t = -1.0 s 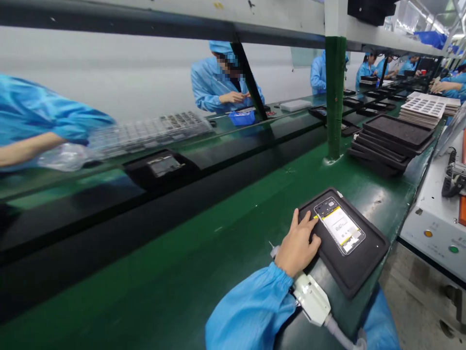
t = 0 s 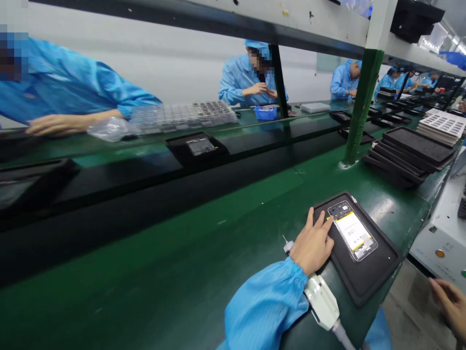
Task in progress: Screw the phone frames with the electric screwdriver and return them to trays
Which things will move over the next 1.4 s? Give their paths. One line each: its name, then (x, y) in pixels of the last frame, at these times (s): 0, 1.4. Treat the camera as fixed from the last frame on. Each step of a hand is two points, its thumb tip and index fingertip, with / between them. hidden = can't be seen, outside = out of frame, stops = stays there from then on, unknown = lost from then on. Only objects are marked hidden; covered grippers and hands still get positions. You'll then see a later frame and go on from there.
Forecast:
right hand: (426, 278)/(425, 278) (379, 225)/(376, 212)

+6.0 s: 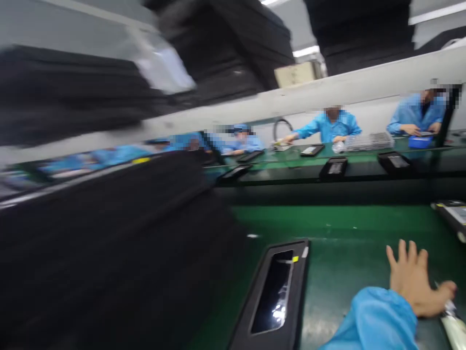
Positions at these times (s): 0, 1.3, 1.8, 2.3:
phone frame with battery and yellow tab: (275, 290) outside hidden hidden
left hand: (455, 289)/(428, 250) outside unknown

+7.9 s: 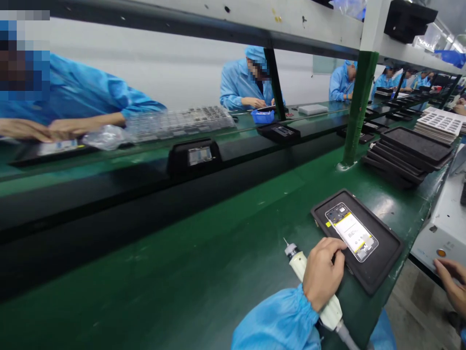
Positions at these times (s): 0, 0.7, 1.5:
right hand: (437, 269)/(437, 266) (392, 234)/(386, 229) (378, 220)/(370, 225)

